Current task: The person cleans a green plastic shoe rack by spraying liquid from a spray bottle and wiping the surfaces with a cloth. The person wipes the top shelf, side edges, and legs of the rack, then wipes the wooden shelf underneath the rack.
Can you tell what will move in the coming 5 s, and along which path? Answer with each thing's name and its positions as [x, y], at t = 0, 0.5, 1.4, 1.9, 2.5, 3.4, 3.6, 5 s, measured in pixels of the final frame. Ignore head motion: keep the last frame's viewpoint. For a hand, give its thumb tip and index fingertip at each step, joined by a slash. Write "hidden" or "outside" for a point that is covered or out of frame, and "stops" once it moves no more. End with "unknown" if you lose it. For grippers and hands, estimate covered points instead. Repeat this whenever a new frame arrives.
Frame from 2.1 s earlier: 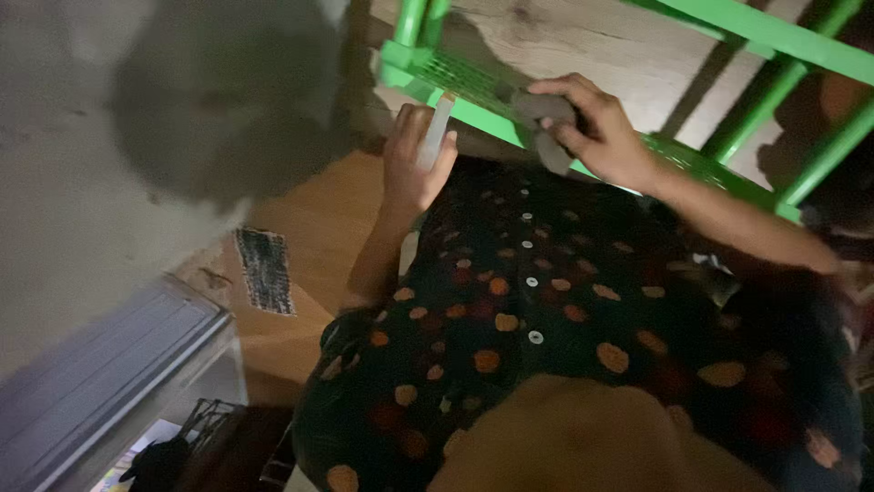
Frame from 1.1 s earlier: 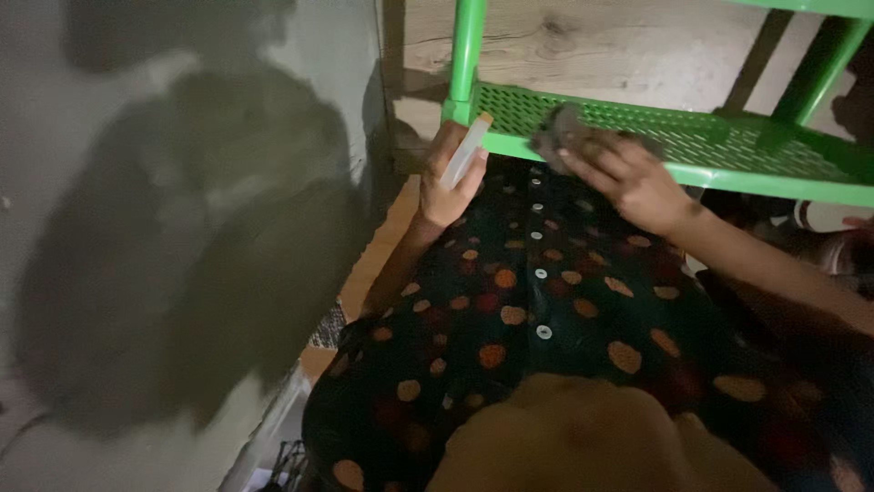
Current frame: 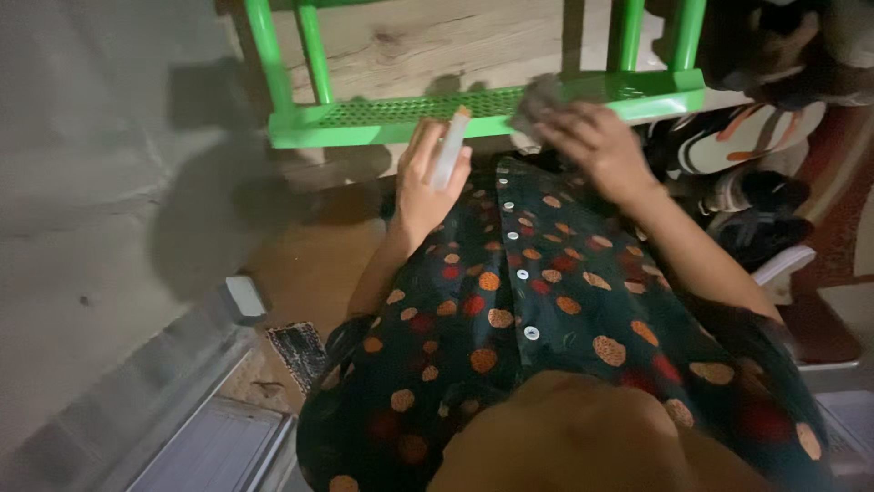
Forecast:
green plastic shoe rack: [478, 75] [459, 72] [401, 82] [396, 80] [394, 84] [401, 84] [402, 85] [353, 37]
spray bottle with white head and orange nozzle: [449, 149] [526, 141] [521, 135] [522, 137] [518, 133] [517, 140] [519, 138] [475, 139]
gray cloth: [541, 105] [597, 92] [607, 61] [585, 98] [578, 99] [573, 104] [596, 86] [558, 56]
left hand: [462, 152]/[459, 122] [541, 148]/[532, 119] [534, 139]/[522, 122] [536, 140]/[523, 127] [532, 136]/[519, 119] [532, 142]/[520, 120] [533, 141]/[524, 124] [490, 142]/[480, 120]
right hand: [568, 139]/[545, 122] [614, 137]/[596, 112] [619, 91]/[609, 62] [610, 123]/[586, 95] [604, 121]/[581, 93] [607, 134]/[573, 122] [622, 115]/[595, 99] [554, 94]/[545, 54]

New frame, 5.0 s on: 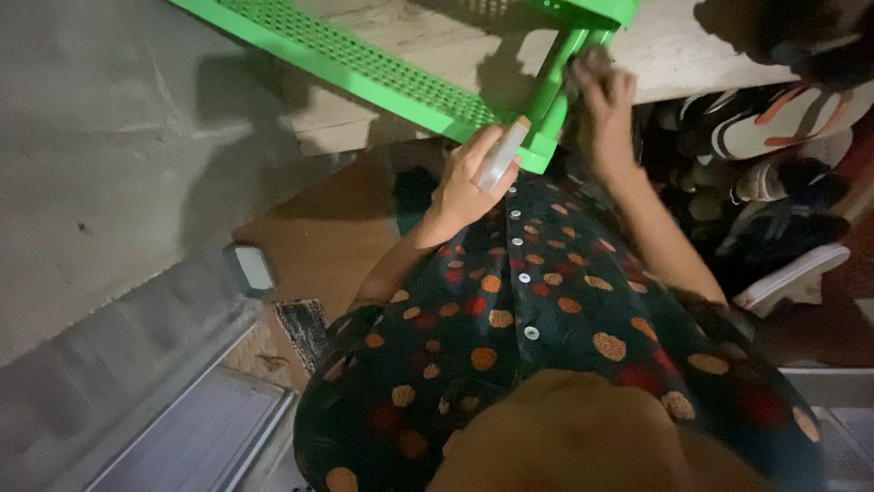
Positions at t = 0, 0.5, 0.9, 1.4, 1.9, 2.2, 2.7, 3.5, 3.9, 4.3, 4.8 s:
green plastic shoe rack: [396, 55] [388, 57] [411, 58] [441, 55] [419, 48] [416, 48] [416, 48] [328, 18] stops
spray bottle with white head and orange nozzle: [501, 154] [508, 154] [534, 136] [585, 73] [575, 85] [571, 94] [571, 88] [548, 160] [582, 87] [588, 43] [590, 45]
gray cloth: [586, 71] [578, 76] [620, 24] [633, 47] outside [628, 36] [615, 37] [651, 70] [643, 76] [631, 42] [636, 43]
left hand: [516, 159]/[507, 136] [537, 156]/[515, 139] [591, 133]/[571, 83] [648, 51]/[618, 26] [619, 55]/[601, 28] [613, 62]/[593, 43] [616, 54]/[595, 34] [604, 154]/[593, 108] [614, 100]/[602, 67] [621, 61]/[602, 20] [626, 56]/[603, 16]
right hand: [577, 108]/[572, 69] [580, 110]/[558, 86] [612, 51]/[621, 20] [613, 76]/[634, 50] outside [635, 61]/[649, 46] [614, 68]/[629, 48] [650, 77]/[662, 70] [624, 96]/[645, 67] [618, 70]/[646, 27] [621, 87]/[646, 39]

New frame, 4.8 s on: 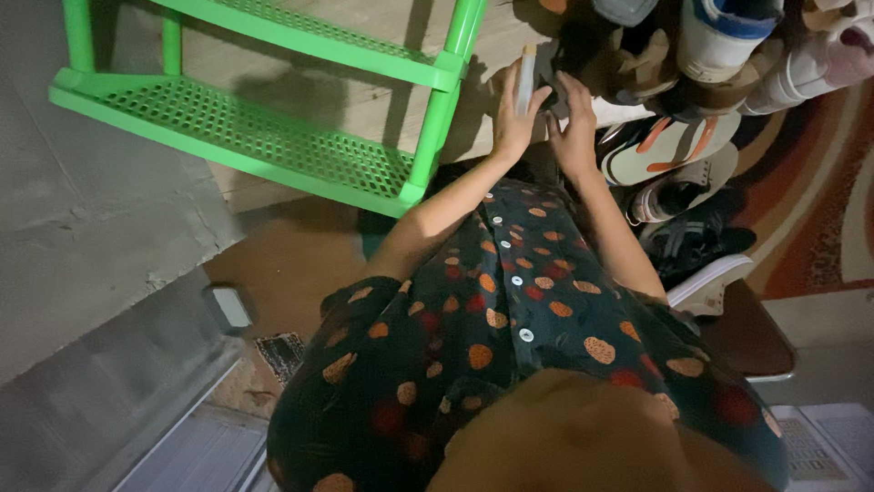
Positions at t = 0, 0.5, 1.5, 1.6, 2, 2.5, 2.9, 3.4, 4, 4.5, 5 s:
green plastic shoe rack: [273, 75] [273, 75] [350, 119] [339, 122] [292, 112] [245, 107] [300, 133] [320, 141] [315, 145] [316, 145] [290, 151]
spray bottle with white head and orange nozzle: [524, 83] [532, 77] [451, 132] stops
gray cloth: [552, 75] [560, 65] [472, 110] [461, 117] [406, 145] stops
left hand: [548, 88]/[523, 57] [552, 85]/[521, 53] [434, 185]/[357, 185] [420, 189]/[347, 186] [387, 204]/[321, 179] [417, 112]/[377, 69] [481, 90]/[449, 70] [480, 103]/[458, 89] [475, 106]/[444, 86] [406, 153]/[345, 149] [362, 174]/[315, 167]
right hand: [550, 115]/[561, 72] [565, 97]/[564, 62] [479, 108]/[457, 82] [458, 109]/[439, 84] [412, 121]/[393, 98] [437, 50]/[430, 25] outside [494, 52]/[490, 21] [500, 86]/[493, 36] [461, 110]/[484, 30] [433, 116]/[444, 37]

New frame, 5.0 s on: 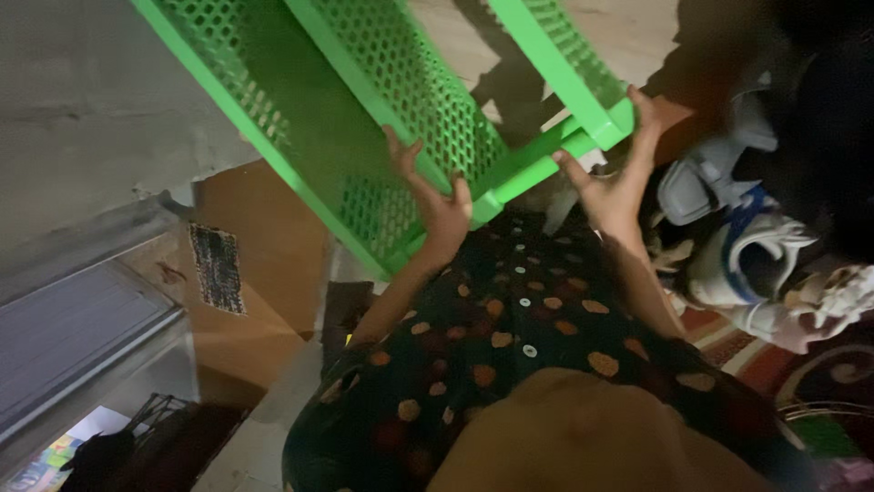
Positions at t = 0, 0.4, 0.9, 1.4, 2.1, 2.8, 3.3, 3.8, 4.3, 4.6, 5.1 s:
green plastic shoe rack: [389, 96] [358, 95] [359, 107] [414, 93] [392, 98] [428, 91] [424, 61] [327, 84] stops
spray bottle with white head and orange nozzle: [564, 202] [564, 202] [564, 202] [564, 202] [564, 202] [564, 202] [564, 202] [564, 202] [564, 202] [580, 153] [541, 235]
gray cloth: [562, 215] [562, 215] [562, 215] [562, 215] [562, 215] [562, 215] [562, 215] [562, 215] [582, 162] [612, 138] [602, 193]
left hand: [452, 165]/[415, 137] [421, 169]/[392, 141] [380, 163]/[343, 137] [387, 136]/[364, 107] [442, 178]/[422, 141] [455, 161]/[445, 134] [421, 151]/[417, 133] [416, 188]/[382, 182] [537, 190]/[533, 139] [583, 157]/[571, 111] [543, 214]/[541, 195]
right hand: [558, 153]/[633, 96] [533, 160]/[621, 108] [462, 185]/[511, 159] [418, 195]/[405, 199] [422, 201]/[459, 190] [547, 132]/[569, 109] [525, 122]/[555, 93] [478, 158]/[501, 125] [576, 180]/[603, 151] [601, 159]/[614, 120] [595, 202]/[601, 180]

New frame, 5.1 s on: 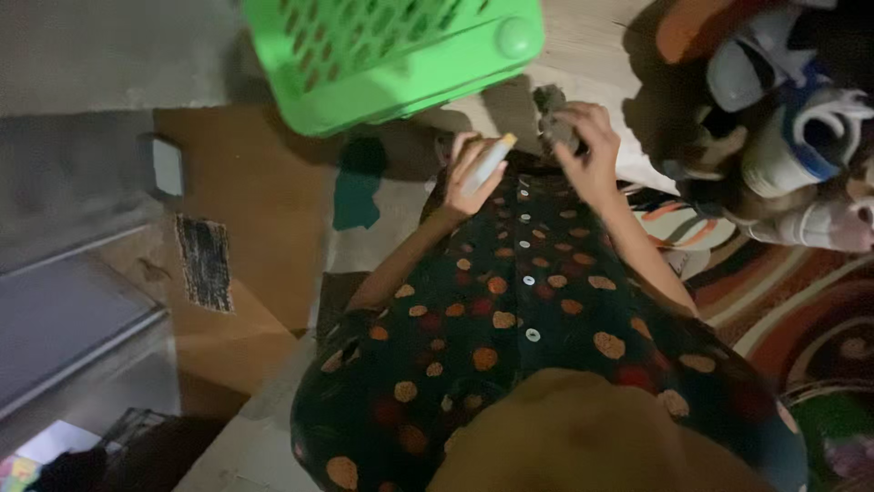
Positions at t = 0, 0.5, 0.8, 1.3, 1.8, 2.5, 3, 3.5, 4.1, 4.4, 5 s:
green plastic shoe rack: [382, 34] [461, 36] [456, 36] [430, 26] [437, 13] [434, 19] [421, 27] [409, 18] [446, 22] [470, 25] outside
spray bottle with white head and orange nozzle: [488, 163] [371, 172] [319, 172] [282, 161] [315, 155] [320, 151] [267, 136] [228, 132] [405, 148] [453, 150] [392, 141]
gray cloth: [553, 116] [478, 115] [404, 129] [438, 110] [478, 88] [486, 97] [400, 135] [366, 124] [497, 83] [529, 90] [493, 93]
left hand: [505, 162]/[501, 140] [445, 160]/[444, 149] [426, 163]/[427, 154] [413, 158]/[412, 153] [432, 161]/[428, 150] [422, 158]/[423, 148] [387, 148]/[383, 134] [380, 130]/[374, 116] [481, 157]/[477, 135] [497, 142]/[494, 124] [448, 138]/[450, 116]
right hand: [556, 143]/[560, 116] [504, 122]/[502, 98] [443, 132]/[427, 100] [453, 117]/[449, 97] [533, 110]/[528, 80] [515, 93]/[521, 87] [475, 132]/[481, 119] [437, 121]/[441, 90] [519, 69]/[526, 37] [527, 67]/[533, 39] [489, 87]/[505, 70]

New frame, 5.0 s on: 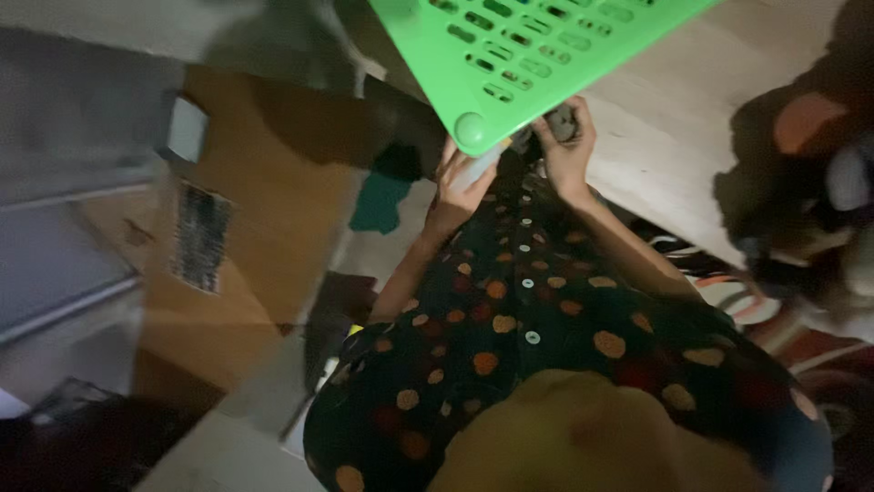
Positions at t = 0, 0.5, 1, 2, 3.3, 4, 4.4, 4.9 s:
green plastic shoe rack: [533, 34] [485, 21] [474, 34] [514, 23] [451, 13] [469, 20] [461, 33] [448, 39]
spray bottle with white head and orange nozzle: [478, 167] [399, 124] [372, 116] [390, 134] [401, 137] [400, 136] [386, 140] [322, 110]
gray cloth: [553, 126] [489, 112] [459, 121] [438, 111] [435, 101] [466, 108] [530, 103] [446, 130]
left hand: [491, 162]/[495, 141] [415, 126]/[414, 106] [391, 114]/[391, 97] [402, 133]/[404, 125] [412, 136]/[416, 120] [409, 137]/[407, 124] [395, 143]/[389, 125] [330, 111]/[320, 93]
right hand: [534, 117]/[551, 102] [469, 99]/[490, 92] [460, 112]/[475, 89] [449, 115]/[440, 94] [447, 111]/[438, 87] [478, 113]/[470, 97] [544, 103]/[540, 73] [451, 135]/[449, 111]

